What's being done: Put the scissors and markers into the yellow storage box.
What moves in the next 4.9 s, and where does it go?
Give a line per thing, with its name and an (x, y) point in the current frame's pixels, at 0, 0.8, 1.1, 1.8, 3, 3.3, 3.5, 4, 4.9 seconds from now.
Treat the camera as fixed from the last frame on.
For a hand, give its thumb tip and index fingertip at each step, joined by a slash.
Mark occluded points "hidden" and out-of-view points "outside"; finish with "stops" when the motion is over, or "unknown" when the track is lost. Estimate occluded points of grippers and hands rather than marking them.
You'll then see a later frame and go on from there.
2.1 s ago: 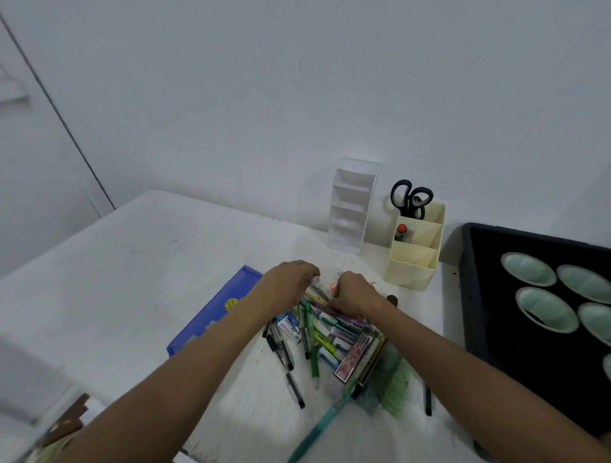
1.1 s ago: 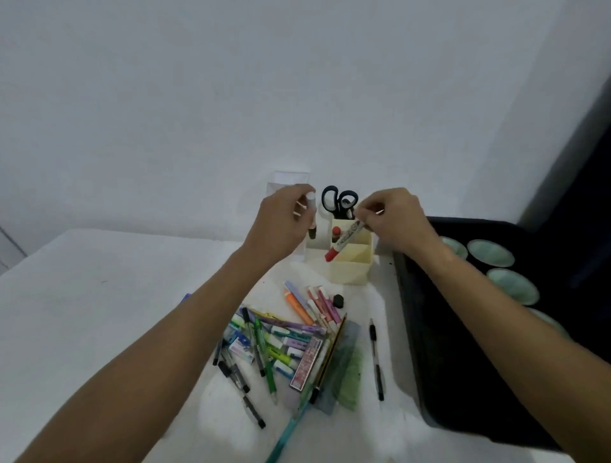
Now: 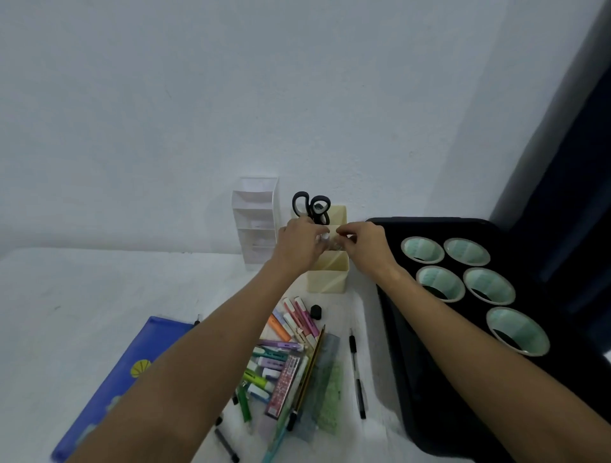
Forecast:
black ballpoint pen: (158, 398) (158, 398) (158, 398) (154, 379) (312, 249) (304, 257) (303, 261) stops
black ballpoint pen: (222, 372) (222, 372) (222, 372) (220, 368) (342, 250) (327, 257) (317, 261) (311, 265) (311, 265)
left hand: (327, 240)/(327, 236) (197, 291)/(198, 275) (172, 362)/(164, 365) (185, 343)/(169, 359) (313, 251)/(307, 256) (307, 259)/(308, 258) (306, 263)/(308, 261) (291, 267)/(298, 258) (174, 400)/(170, 401)
right hand: (339, 237)/(338, 230) (237, 311)/(238, 307) (219, 336)/(231, 333) (209, 335)/(220, 341) (333, 252)/(331, 243) (321, 261)/(317, 253) (315, 265)/(311, 254) (318, 272)/(319, 268) (189, 395)/(216, 386)

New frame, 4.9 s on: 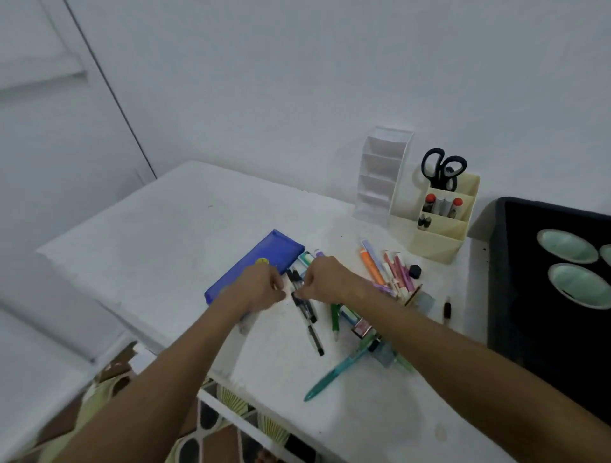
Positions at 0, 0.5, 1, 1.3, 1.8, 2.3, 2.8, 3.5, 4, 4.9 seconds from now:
black ballpoint pen: (301, 307) (300, 306) (317, 258) (393, 221) (443, 200) (432, 218) (432, 224) stops
black pen with thick grip: (303, 295) (300, 296) (351, 241) (432, 205) (483, 214) (452, 226) (440, 225) stops
clear pen with black cap: (314, 337) (314, 337) (314, 337) (314, 337) (314, 337) (314, 337) (314, 337) (303, 299) (295, 305) (464, 196)
black retractable pen: (447, 311) (447, 311) (447, 311) (447, 311) (447, 311) (447, 311) (447, 311) (450, 343) (445, 343) (502, 204)
left hand: (283, 293)/(279, 292) (296, 300)/(289, 302) (315, 239)/(316, 241) (393, 192)/(390, 196) (467, 184)/(464, 179) (443, 221)/(438, 217) (394, 218)/(403, 196) (287, 264)/(283, 270) (292, 271)/(286, 273) (472, 179)/(467, 175)
right hand: (297, 291)/(316, 294) (299, 294)/(317, 288) (342, 247)/(344, 236) (425, 187)/(414, 207) (471, 212)/(480, 215) (442, 230)/(446, 230) (441, 238)/(443, 232) (443, 285)/(437, 291) (447, 301)/(444, 300) (506, 185)/(506, 181)

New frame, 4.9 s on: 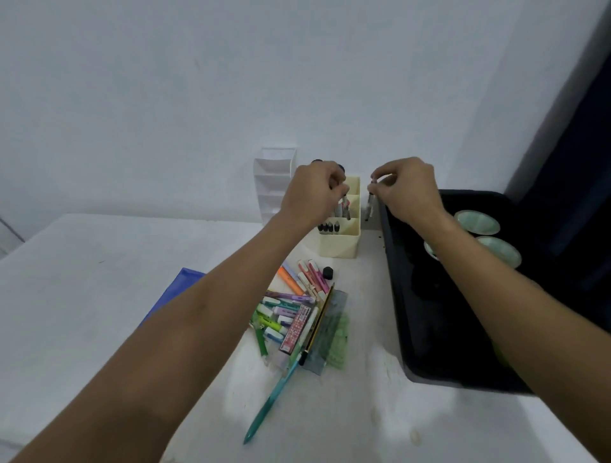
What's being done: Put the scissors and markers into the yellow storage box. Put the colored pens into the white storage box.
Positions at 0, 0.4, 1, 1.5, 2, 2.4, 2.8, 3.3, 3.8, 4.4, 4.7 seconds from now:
clear pen with black cap: (343, 199) (345, 217) (341, 222) stops
black retractable pen: (370, 200) (358, 216) (351, 225) (349, 226) stops
orange highlighter: (290, 282) (290, 282) (290, 282) (290, 282) (290, 282) (285, 279) (274, 278) (248, 219) (242, 163) (256, 168) (257, 169)
pale blue highlighter: (292, 273) (292, 273) (292, 273) (292, 273) (292, 273) (290, 268) (293, 264) (278, 233) (280, 168) (275, 169) (270, 171)
left hand: (345, 183)/(341, 180) (348, 208)/(346, 205) (343, 224)/(345, 222) (269, 235)/(273, 224) (278, 267)/(274, 258) (283, 268)/(270, 264) (278, 259)/(260, 265) (255, 222)/(256, 235) (229, 161)/(232, 169) (251, 162)/(253, 165) (249, 166)/(253, 171)
right hand: (371, 183)/(371, 180) (360, 210)/(359, 202) (355, 226)/(349, 218) (324, 236)/(324, 223) (291, 273)/(297, 271) (293, 276)/(303, 279) (293, 271)/(299, 267) (284, 236)/(291, 246) (287, 163)/(286, 162) (289, 167)/(274, 170) (275, 168)/(269, 172)

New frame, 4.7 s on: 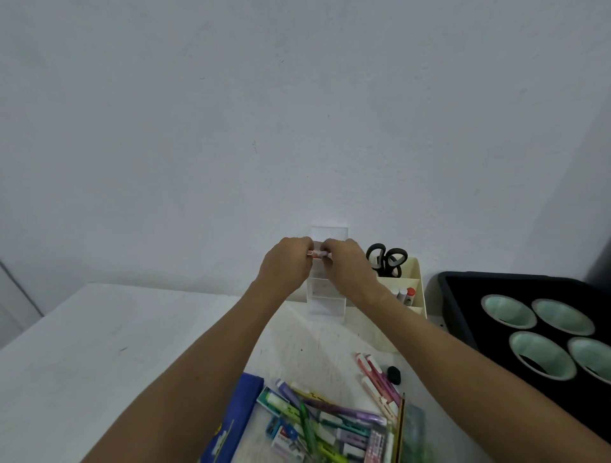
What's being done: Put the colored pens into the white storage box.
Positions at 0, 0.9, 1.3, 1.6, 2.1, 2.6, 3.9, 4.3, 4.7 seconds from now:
yellow highlighter: (307, 393) (307, 393) (307, 393) (307, 393) (315, 389) (316, 334) (329, 252) (325, 255) (323, 255)
magenta highlighter: (384, 379) (384, 379) (382, 378) (380, 377) (377, 376) (366, 366) (345, 259) (337, 255) (331, 256)
left hand: (305, 251)/(307, 255) (298, 340)/(299, 329) (312, 403)/(299, 399) (307, 376)/(311, 364) (303, 381)/(308, 374) (313, 329)/(315, 323) (323, 252)/(326, 253) (317, 255)/(321, 256) (316, 261)/(322, 262)
right hand: (332, 253)/(324, 256) (314, 346)/(310, 338) (355, 413)/(349, 395) (383, 382)/(382, 383) (387, 388)/(392, 378) (380, 394)/(385, 388) (342, 256)/(333, 259) (341, 256)/(326, 263) (341, 263)/(318, 259)

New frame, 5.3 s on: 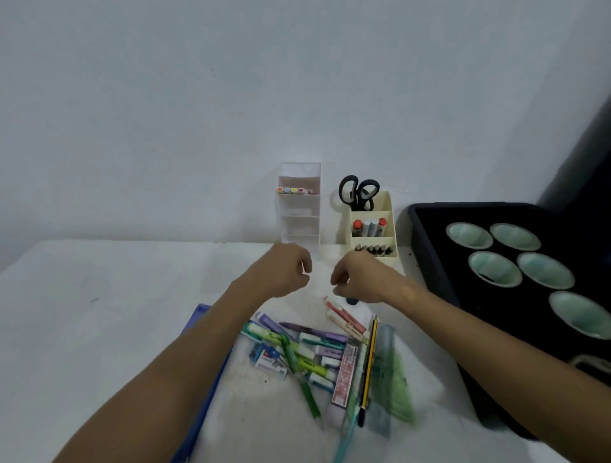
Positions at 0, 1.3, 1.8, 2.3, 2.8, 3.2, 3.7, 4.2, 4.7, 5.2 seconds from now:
coral red highlighter: (346, 316) (334, 278) (332, 257) (320, 231) (296, 217) (293, 209) (293, 215) stops
pale peach highlighter: (346, 327) hidden (321, 286) (289, 217) (284, 208) (284, 207) (284, 214) stops
light green highlighter: (267, 334) (267, 334) (267, 334) (267, 334) (267, 334) (267, 334) (267, 334) (271, 331) (235, 266) (281, 211)
violet highlighter: (274, 327) (274, 327) (274, 327) (274, 327) (274, 327) (274, 327) (274, 327) (274, 327) (270, 320) (332, 214)
left hand: (307, 276)/(309, 270) (320, 303)/(306, 298) (324, 307)/(305, 300) (274, 219)/(275, 221) (274, 208)/(279, 210) (274, 216)/(277, 214) (274, 298)/(278, 289) (252, 329)/(254, 321) (241, 276)/(230, 288) (277, 214)/(282, 210)
right hand: (333, 288)/(331, 281) (333, 291)/(337, 296) (331, 270)/(334, 275) (323, 247)/(321, 248) (295, 216)/(294, 214) (296, 211)/(291, 210) (315, 312)/(309, 308) (295, 327)/(292, 320) (281, 332)/(297, 325) (334, 211)/(335, 208)

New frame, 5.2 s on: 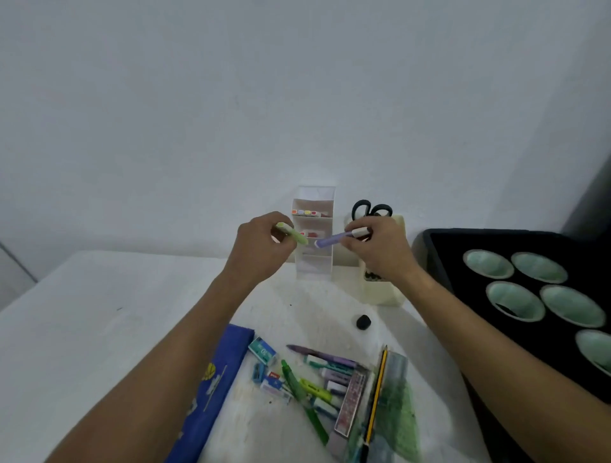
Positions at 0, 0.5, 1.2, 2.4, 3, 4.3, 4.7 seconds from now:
light green highlighter: (292, 233) (316, 232) (311, 232) stops
violet highlighter: (342, 237) (333, 235) (318, 232) stops
teal highlighter: (328, 366) (328, 366) (328, 366) (339, 363) (316, 274) (300, 252) (299, 251)
mauve highlighter: (336, 377) (336, 377) (336, 377) (345, 378) (349, 322) (308, 252) (306, 252)
left hand: (289, 236)/(293, 232) (306, 232)/(319, 220) (302, 240)/(309, 229) (316, 358)/(315, 353) (315, 277)/(312, 288) (296, 250)/(300, 247) (294, 270)/(294, 256)
right hand: (345, 235)/(345, 231) (331, 234)/(326, 231) (328, 247)/(324, 245) (371, 396)/(374, 375) (349, 318)/(351, 314) (311, 252)/(304, 253) (308, 271)/(307, 260)

